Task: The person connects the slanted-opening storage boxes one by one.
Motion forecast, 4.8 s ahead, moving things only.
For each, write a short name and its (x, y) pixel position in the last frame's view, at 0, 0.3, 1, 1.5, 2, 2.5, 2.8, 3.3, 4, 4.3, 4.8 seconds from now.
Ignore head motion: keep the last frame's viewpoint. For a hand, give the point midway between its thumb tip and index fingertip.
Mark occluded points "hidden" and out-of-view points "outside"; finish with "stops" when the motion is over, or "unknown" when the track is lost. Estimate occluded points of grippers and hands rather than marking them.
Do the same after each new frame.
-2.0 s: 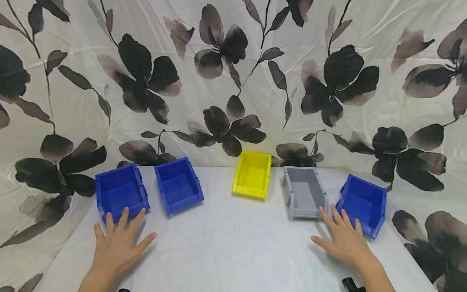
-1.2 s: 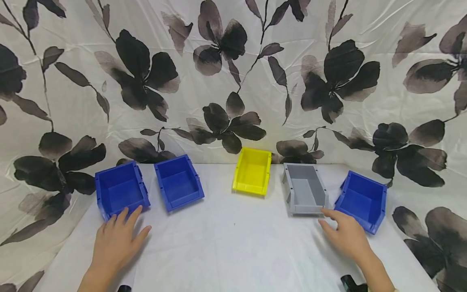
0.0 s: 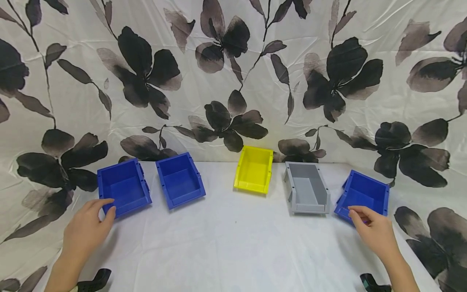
blue plastic storage bin: (124, 187) (124, 187) (124, 187) (124, 187) (124, 189) (124, 189) (124, 188) (124, 188) (126, 191) (130, 195) (144, 210)
left hand: (110, 205) (104, 199) (99, 188) (101, 182) (101, 179) (101, 180) (102, 182) (100, 181) (98, 184) (101, 186) (116, 200)
right hand: (341, 209) (359, 204) (380, 205) (381, 207) (377, 204) stops

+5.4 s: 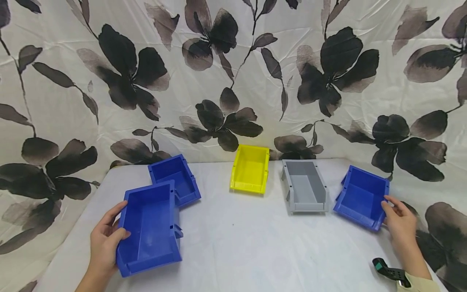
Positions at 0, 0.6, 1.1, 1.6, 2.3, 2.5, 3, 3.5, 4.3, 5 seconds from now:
blue plastic storage bin: (150, 228) (162, 236) (169, 239) stops
blue plastic storage bin: (363, 198) (363, 198) (363, 198) (363, 198) (363, 198) (363, 198) (361, 198) (361, 198) (361, 191) (338, 190)
left hand: (123, 216) (137, 222) (144, 224) (147, 225) (149, 223) (148, 219) stops
right hand: (375, 197) (375, 197) (375, 197) (375, 197) (375, 197) (376, 196) (377, 189) (375, 190) (377, 182) (354, 174)

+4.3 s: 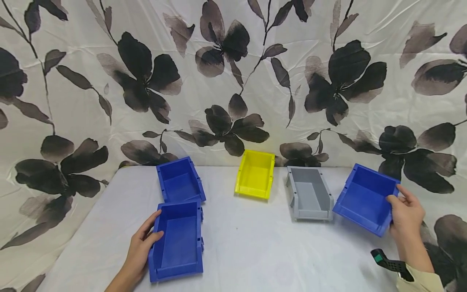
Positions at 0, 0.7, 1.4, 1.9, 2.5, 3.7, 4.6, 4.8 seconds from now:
blue plastic storage bin: (366, 200) (344, 197) (299, 210) (275, 217) (247, 218) (226, 224) stops
right hand: (383, 191) (360, 183) (312, 192) (285, 198) (258, 197) (236, 201) stops

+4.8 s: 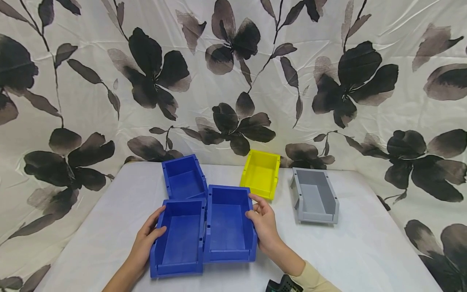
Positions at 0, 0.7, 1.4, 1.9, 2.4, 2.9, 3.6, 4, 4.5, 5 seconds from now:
right hand: (241, 203) (240, 196) (240, 199) (238, 195) (234, 195) (212, 201) unknown

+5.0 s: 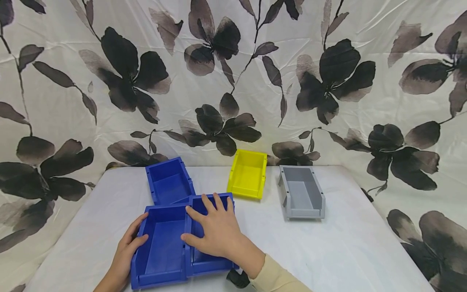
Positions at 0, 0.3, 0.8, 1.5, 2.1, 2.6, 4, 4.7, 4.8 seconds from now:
right hand: (177, 219) (177, 219) (178, 220) (179, 222) (218, 197) (256, 175) (310, 176) (308, 180) (308, 181)

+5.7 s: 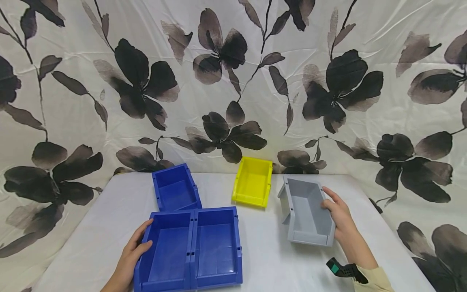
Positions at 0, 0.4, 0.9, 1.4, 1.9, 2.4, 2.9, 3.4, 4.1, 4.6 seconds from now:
gray plastic storage bin: (308, 211) (303, 218) (292, 225) (282, 231) (271, 232) (267, 234) stops
right hand: (314, 195) (310, 199) (299, 203) (288, 207) (279, 207) (275, 209) (275, 209) (276, 211) (273, 212) (268, 207)

